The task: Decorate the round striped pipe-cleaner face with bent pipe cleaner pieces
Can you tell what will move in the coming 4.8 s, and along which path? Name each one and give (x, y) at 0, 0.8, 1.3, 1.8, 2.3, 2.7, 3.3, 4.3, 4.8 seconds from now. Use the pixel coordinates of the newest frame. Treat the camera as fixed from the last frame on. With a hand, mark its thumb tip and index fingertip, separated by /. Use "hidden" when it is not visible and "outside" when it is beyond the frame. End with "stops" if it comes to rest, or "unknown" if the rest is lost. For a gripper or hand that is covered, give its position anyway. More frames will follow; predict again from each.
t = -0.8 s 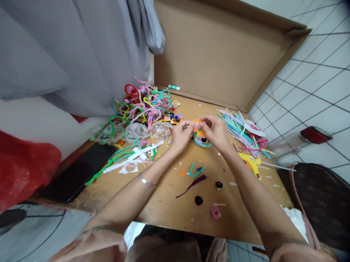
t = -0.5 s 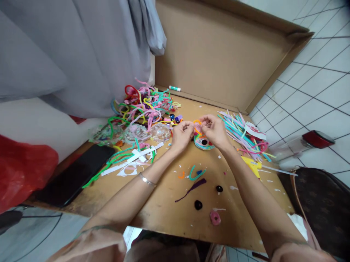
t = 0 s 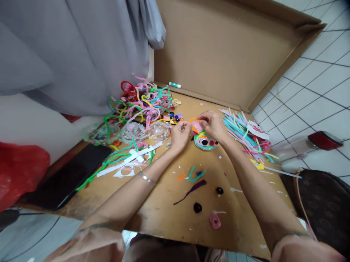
left hand: (192, 123)/(191, 128) (194, 126)/(194, 130) (198, 130)/(195, 129) stops
right hand: (202, 121)/(196, 121) (203, 124)/(197, 123) (205, 125)/(198, 124) (207, 127)/(199, 125) (207, 126)/(199, 124) stops

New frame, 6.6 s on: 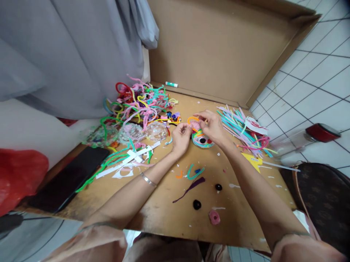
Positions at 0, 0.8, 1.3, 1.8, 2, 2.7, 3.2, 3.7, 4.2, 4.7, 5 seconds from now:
right hand: (201, 122)/(191, 117) (198, 123)/(194, 126) (196, 119)/(193, 121) (196, 118)/(191, 119) (197, 119)/(191, 120) stops

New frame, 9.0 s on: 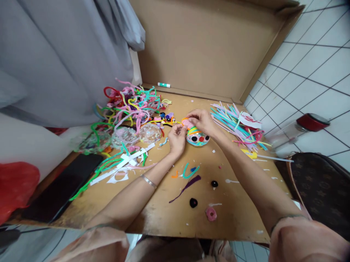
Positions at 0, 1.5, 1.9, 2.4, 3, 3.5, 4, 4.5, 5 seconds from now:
left hand: (188, 125)/(185, 128) (189, 124)/(186, 130) (190, 124)/(186, 129) (190, 124)/(185, 129) (190, 123)/(186, 129) (190, 122)/(188, 126) (190, 121)/(188, 125) (186, 119)/(186, 121) (183, 116)/(183, 117)
right hand: (190, 120)/(184, 119) (194, 121)/(187, 120) (196, 121)/(190, 120) (197, 124)/(190, 122) (195, 125)/(191, 123) (192, 126)/(193, 123) (192, 126)/(194, 122) (193, 127)/(194, 122) (189, 125)/(193, 117)

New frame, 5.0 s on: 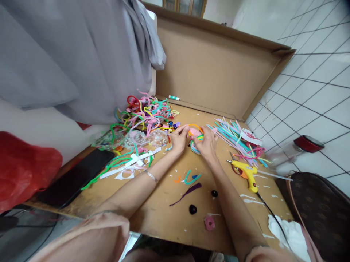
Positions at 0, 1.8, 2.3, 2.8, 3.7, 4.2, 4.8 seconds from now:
bent orange pipe cleaner piece: (194, 125) (209, 154) (209, 154) (210, 154) (210, 157) stops
left hand: (190, 126)/(190, 127) (198, 149)/(192, 139) (198, 151)/(193, 139) (198, 151)/(192, 138) (198, 152)/(194, 139) stops
right hand: (194, 135)/(198, 128) (212, 153)/(205, 153) (213, 153)/(207, 153) (214, 152)/(209, 151) unknown

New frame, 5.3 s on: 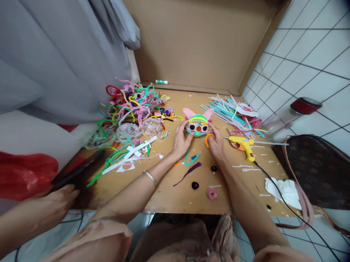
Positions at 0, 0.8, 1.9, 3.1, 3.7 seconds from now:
bent orange pipe cleaner piece: (207, 138) (210, 138) (195, 148) stops
left hand: (195, 132)/(189, 122) (193, 131)/(190, 122) (182, 130)/(181, 123) (184, 131)/(189, 121) (190, 132)/(187, 116)
right hand: (209, 137)/(205, 126) (213, 138)/(212, 127) (206, 142)/(206, 138) (199, 133)/(202, 124) (200, 133)/(204, 124)

